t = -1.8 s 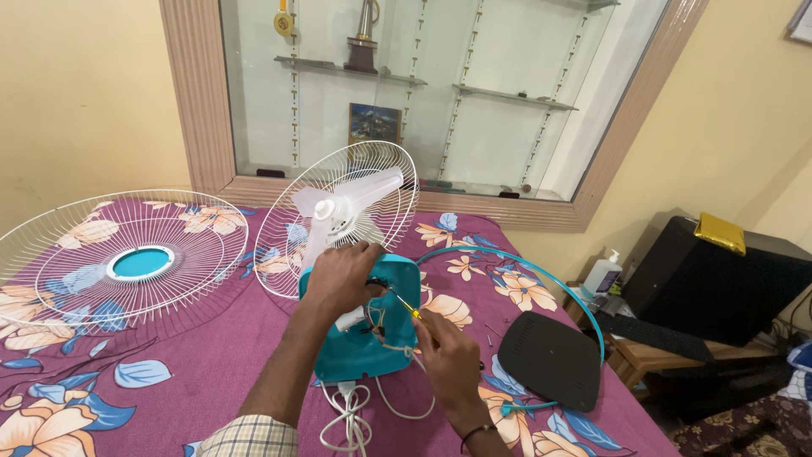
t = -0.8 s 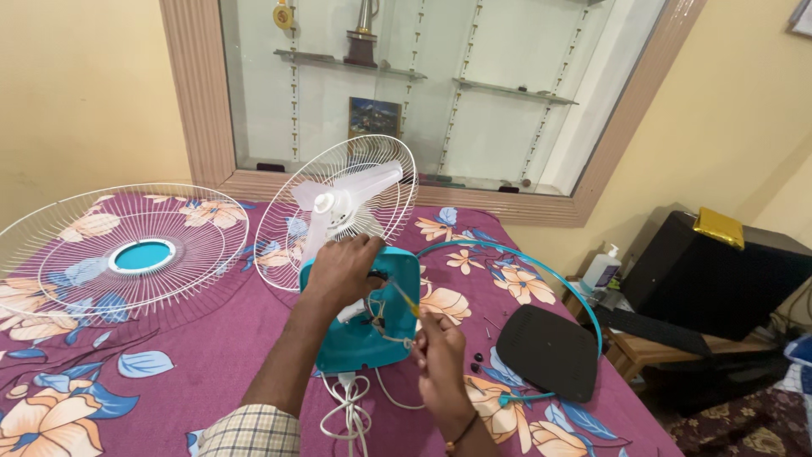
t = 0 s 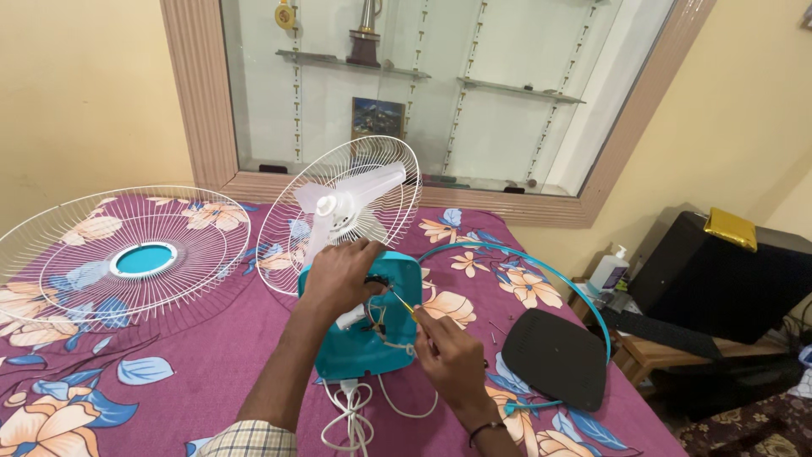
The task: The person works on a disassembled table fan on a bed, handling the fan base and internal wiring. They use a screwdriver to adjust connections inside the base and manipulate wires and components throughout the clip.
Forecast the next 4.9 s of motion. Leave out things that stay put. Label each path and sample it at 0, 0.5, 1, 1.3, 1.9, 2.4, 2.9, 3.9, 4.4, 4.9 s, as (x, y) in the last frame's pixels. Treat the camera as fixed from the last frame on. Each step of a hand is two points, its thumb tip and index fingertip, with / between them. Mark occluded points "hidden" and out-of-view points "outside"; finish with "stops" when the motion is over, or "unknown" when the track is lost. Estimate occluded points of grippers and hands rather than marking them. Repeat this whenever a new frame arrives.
right hand: (419, 331)/(416, 307) (419, 331)/(416, 307) (420, 327)/(418, 306) (417, 318)/(419, 305) (431, 323)/(425, 329) (421, 324)/(424, 308) (418, 324)/(420, 309) (429, 318)/(426, 328) (416, 327)/(418, 308) (416, 326)/(418, 308)

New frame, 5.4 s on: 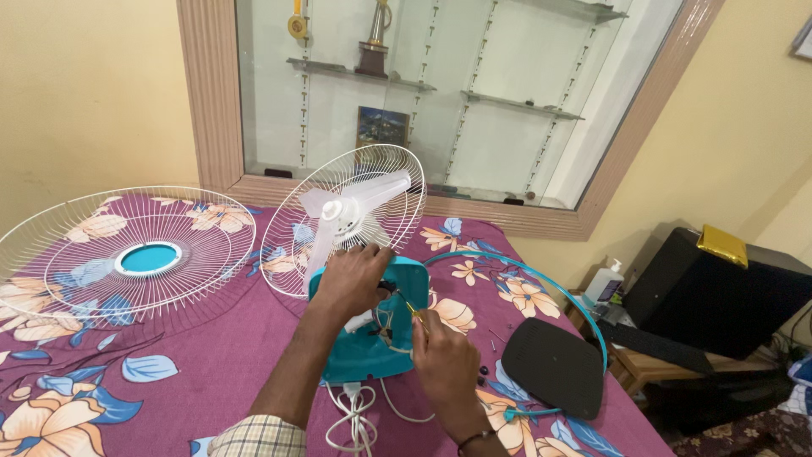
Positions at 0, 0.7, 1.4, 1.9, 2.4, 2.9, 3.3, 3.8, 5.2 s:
yellow-handled screwdriver: (414, 314) (422, 323) (424, 316) (426, 313) (414, 313) (413, 322) (416, 326) (446, 313) (418, 305)
right hand: (415, 321)/(421, 316) (436, 325)/(421, 329) (428, 334)/(428, 310) (430, 325)/(431, 306) (418, 320)/(417, 318) (426, 324)/(405, 329) (427, 326)/(403, 326) (442, 319)/(446, 302) (424, 321)/(423, 302)

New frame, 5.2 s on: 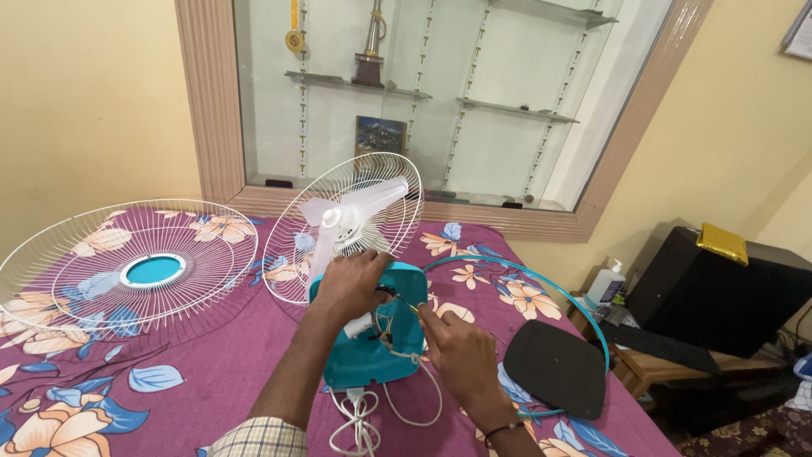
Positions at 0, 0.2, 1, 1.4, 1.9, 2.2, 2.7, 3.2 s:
yellow-handled screwdriver: (416, 310) (415, 309) (412, 322) (414, 333) (428, 325) (422, 323) (431, 325) (430, 329)
left hand: (389, 302)/(386, 262) (389, 302)/(386, 262) (391, 300)/(384, 264) (386, 302)/(386, 265) (385, 300)/(390, 261) (385, 301)/(376, 254) (357, 314)/(336, 293) (361, 307)/(349, 298)
right hand: (422, 326)/(421, 307) (422, 327)/(420, 307) (418, 325)/(411, 327) (426, 334)/(406, 333) (427, 330)/(428, 315) (421, 331)/(422, 314) (427, 331)/(434, 321) (427, 335)/(431, 322)

